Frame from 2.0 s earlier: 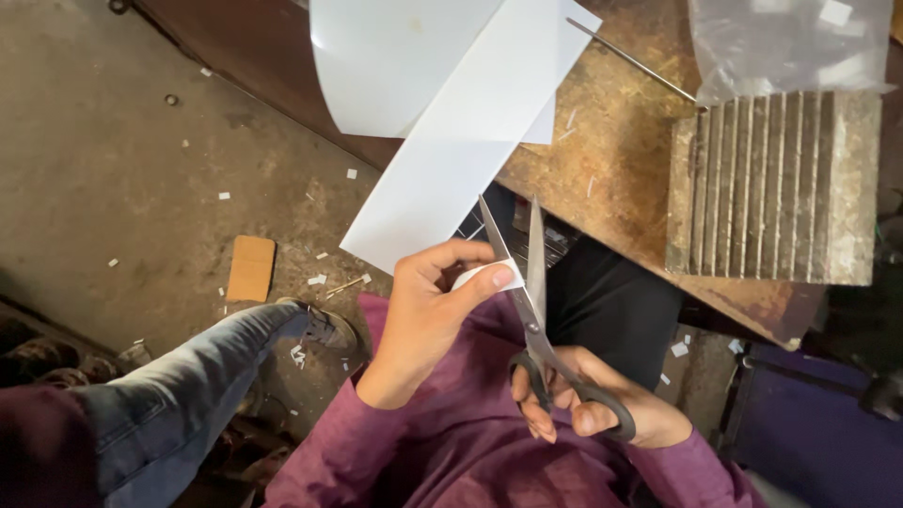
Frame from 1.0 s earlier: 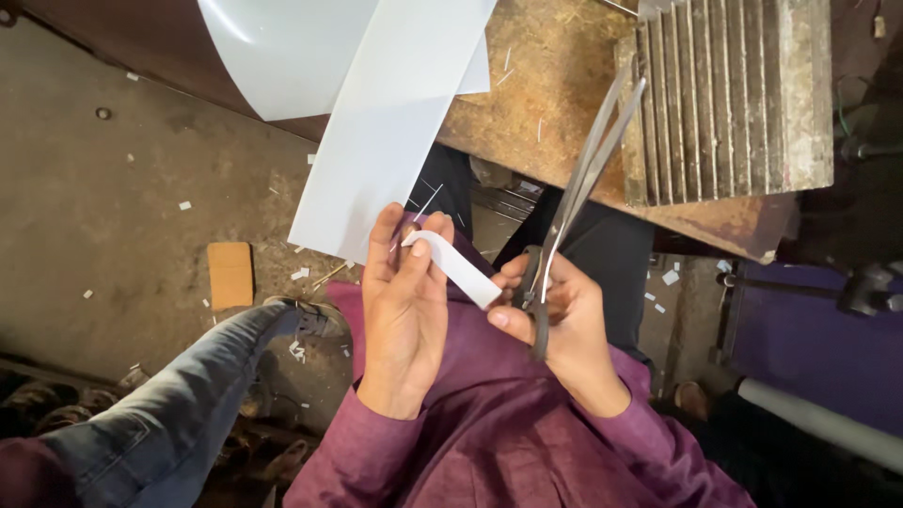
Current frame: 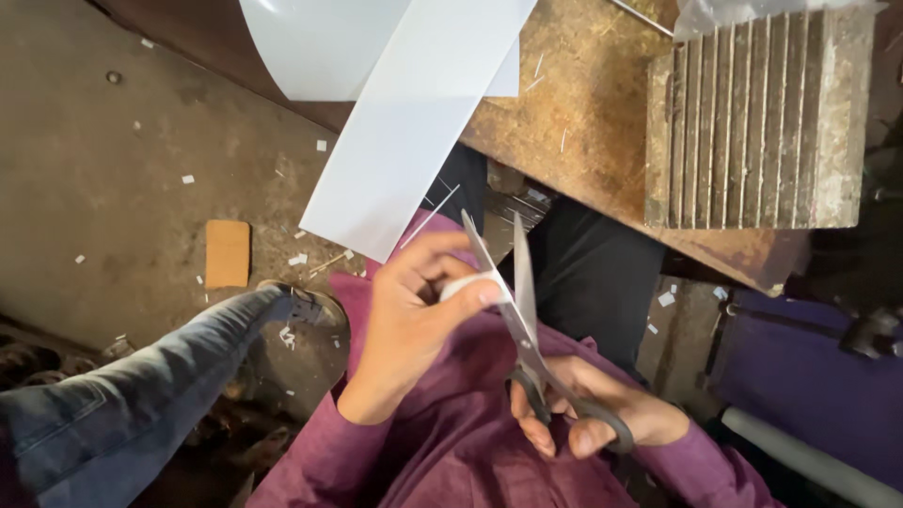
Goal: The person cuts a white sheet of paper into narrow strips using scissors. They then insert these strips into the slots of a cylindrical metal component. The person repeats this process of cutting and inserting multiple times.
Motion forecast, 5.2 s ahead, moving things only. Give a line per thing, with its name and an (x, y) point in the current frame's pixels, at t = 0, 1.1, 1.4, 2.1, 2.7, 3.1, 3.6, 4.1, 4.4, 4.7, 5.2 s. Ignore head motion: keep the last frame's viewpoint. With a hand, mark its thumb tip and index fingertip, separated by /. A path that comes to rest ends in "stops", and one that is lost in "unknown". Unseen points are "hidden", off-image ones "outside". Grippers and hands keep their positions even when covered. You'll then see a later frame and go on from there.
black-handled scissors: (526, 344) (540, 345) (564, 391) (565, 403) stops
narrow white paper strip: (468, 285) (485, 288) (442, 269) (637, 371) (669, 386) (668, 377) (623, 379) (620, 344) (624, 337) (648, 352) (657, 360)
left hand: (492, 290)/(486, 267) (517, 294)/(518, 281) (461, 269)/(465, 237) (618, 386)/(621, 348) (638, 383)/(658, 367) (644, 370)/(658, 365) (626, 365)/(641, 353) (564, 328)/(564, 313) (575, 319)/(574, 316) (599, 331)/(601, 326) (621, 331)/(627, 325)
right hand: (584, 453)/(522, 421) (560, 446)/(549, 412) (616, 446)/(623, 358) (684, 396)/(687, 383) (699, 401)/(706, 389) (691, 394)/(701, 381) (665, 398)/(678, 386) (666, 370)/(659, 366) (654, 364)/(676, 338) (644, 364)/(672, 341) (645, 372)/(673, 351)

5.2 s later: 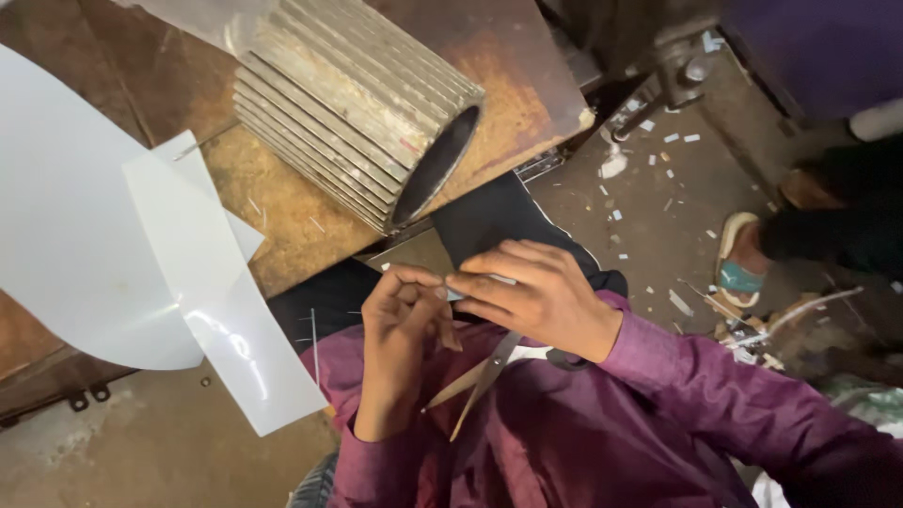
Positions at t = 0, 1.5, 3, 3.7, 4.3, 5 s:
black-handled scissors: (497, 361) (497, 361) (497, 361) (509, 324) (370, 420) (346, 438)
narrow white paper strip: (477, 286) (450, 149) hidden hidden hidden hidden
long rectangular white sheet: (216, 285) (216, 285) (216, 285) (248, 275) (255, 315) (261, 324)
ribbed metal cylinder: (356, 113) (360, 101) (369, 114) (372, 104) stops
left hand: (438, 293)/(438, 284) (282, 111)/(274, 75) (273, 128)/(286, 97) (308, 404)/(326, 393) (304, 453)/(317, 437) (281, 477)/(297, 455)
right hand: (466, 310)/(456, 283) (437, 159)/(444, 135) (446, 158)/(451, 143) (590, 303)/(524, 275) (420, 444)/(430, 422) (401, 454)/(402, 434)

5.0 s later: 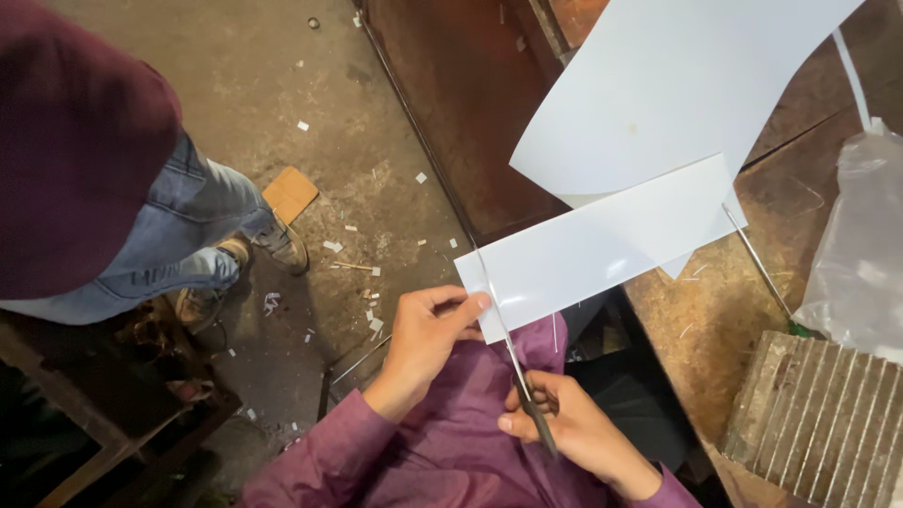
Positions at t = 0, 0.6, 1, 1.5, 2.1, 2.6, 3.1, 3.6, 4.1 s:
black-handled scissors: (514, 360) (553, 349) (712, 316) (706, 356) (623, 446) (678, 418) (697, 400) (621, 454) (588, 455)
narrow white paper strip: hidden (489, 315) (579, 351) (619, 370) (620, 361) (635, 372) (650, 409) (636, 377) (631, 379)
long rectangular white sheet: (600, 240) (651, 224) stops
left hand: (481, 296)/(489, 301) (493, 296)/(494, 284) (560, 353)/(559, 332) (638, 384)/(643, 365) (638, 380)/(637, 371) (633, 361)/(623, 349) (651, 410)/(657, 396) (651, 393)/(648, 383) (646, 388)/(643, 379)
right hand: (507, 427)/(515, 418) (528, 418)/(534, 397) (622, 366)/(644, 347) (627, 414)/(637, 400) outside (625, 482)/(643, 436) (638, 430)/(663, 424) outside outside

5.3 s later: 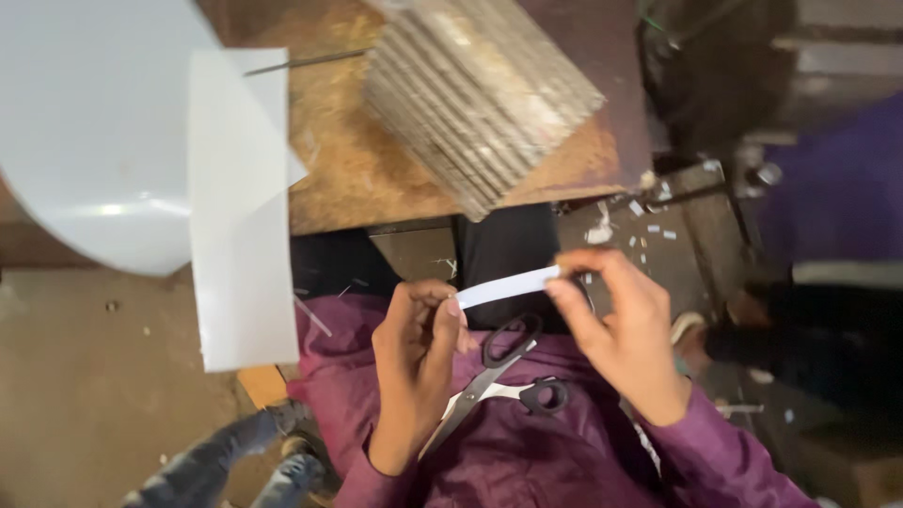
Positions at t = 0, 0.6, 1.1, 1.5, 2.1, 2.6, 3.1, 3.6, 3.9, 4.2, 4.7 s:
black-handled scissors: (474, 392) (474, 392) (474, 392) (474, 392) (474, 392) (474, 392) (486, 403) (425, 371) (372, 385) (367, 382) (371, 375)
narrow white paper strip: (506, 286) (562, 211) (543, 183) (553, 208) (543, 177) hidden hidden hidden hidden hidden hidden
long rectangular white sheet: (243, 209) (243, 209) (243, 209) (243, 209) (243, 209) (243, 209) (243, 209) (253, 238) (244, 257) (246, 265) (247, 272)
ribbed metal cylinder: (480, 96) (480, 96) (480, 96) (480, 96) (499, 107) (497, 119) (518, 120) stops
left hand: (451, 307)/(452, 301) (485, 275)/(478, 249) (450, 279)/(445, 264) (445, 266)/(439, 252) (419, 39)/(408, 28) (422, 50)/(419, 26) (187, 326)/(176, 324) (258, 389)/(273, 377) (248, 411)/(265, 398) (249, 416)/(268, 403) (220, 416)/(241, 400)
right hand: (550, 290)/(560, 270) (556, 223)/(564, 211) (538, 181)/(551, 170) (540, 185)/(551, 174) (544, 181)/(555, 168) (539, 185)/(550, 183) (549, 425)/(493, 370) (436, 438)/(434, 416) (371, 456)/(385, 429) (371, 452)/(380, 425) (379, 440)/(384, 420)

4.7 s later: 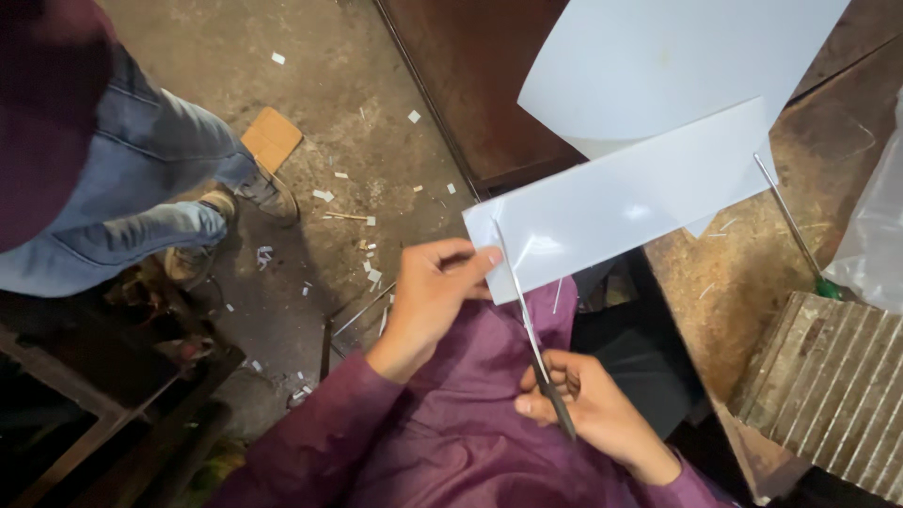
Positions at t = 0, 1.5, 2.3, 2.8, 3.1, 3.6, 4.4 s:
black-handled scissors: (533, 343) (678, 316) (705, 321) (611, 413) (581, 400) (673, 379) (603, 419)
narrow white paper strip: hidden (596, 370) (626, 360) (619, 344) (606, 342) (617, 348) (633, 359)
long rectangular white sheet: (621, 198) (664, 190) stops
left hand: (492, 252)/(499, 255) (611, 395)/(594, 381) (633, 377)/(641, 357) (637, 355)/(632, 343) (627, 356)/(625, 344) (622, 326)/(620, 292) (649, 373)/(645, 362)
right hand: (520, 404)/(527, 392) (632, 386)/(644, 357) (645, 380)/(661, 359) outside/(610, 489) outside/(595, 481) (611, 389)/(637, 374) outside/(612, 495)

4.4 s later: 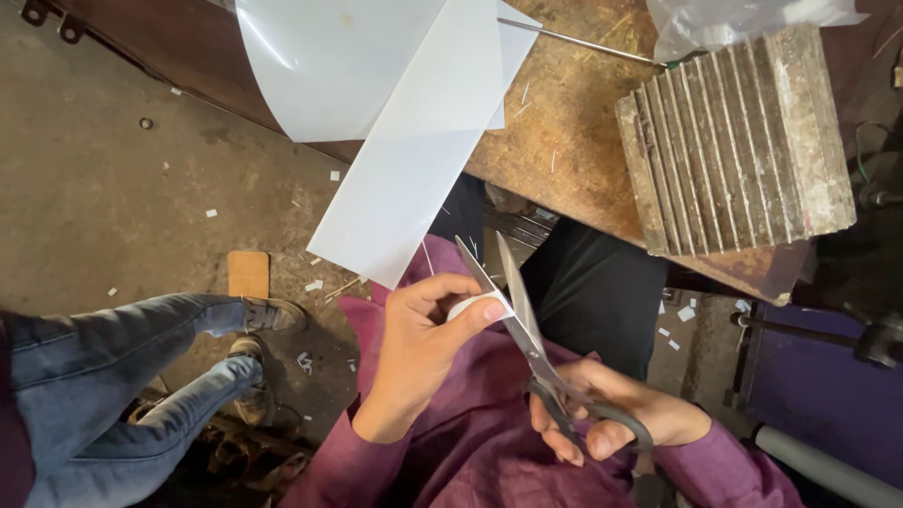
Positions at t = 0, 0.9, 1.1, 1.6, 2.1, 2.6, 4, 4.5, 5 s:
black-handled scissors: (535, 356) (556, 247) (545, 254) (510, 384) stops
narrow white paper strip: (477, 302) (494, 306) (509, 323) (520, 275) (665, 338) (687, 373) hidden (739, 262) (737, 255)
ribbed metal cylinder: (734, 144) (734, 144) (734, 144) (734, 144) (734, 144) (734, 144) (718, 167) stops
left hand: (495, 306)/(494, 296) (474, 289)/(466, 265) (490, 311)/(484, 276) (455, 266)/(461, 251) (612, 318)/(620, 308) (648, 343)/(654, 338) (755, 114)/(708, 90) (785, 89)/(738, 87) (794, 103)/(729, 74)
right hand: (600, 457)/(541, 431) (501, 321)/(516, 295) (511, 334)/(520, 308) (592, 365)/(609, 324) (714, 358)/(706, 349) (680, 381)/(713, 362) (707, 262)/(742, 253) (729, 258)/(757, 253) (723, 266)/(752, 256)

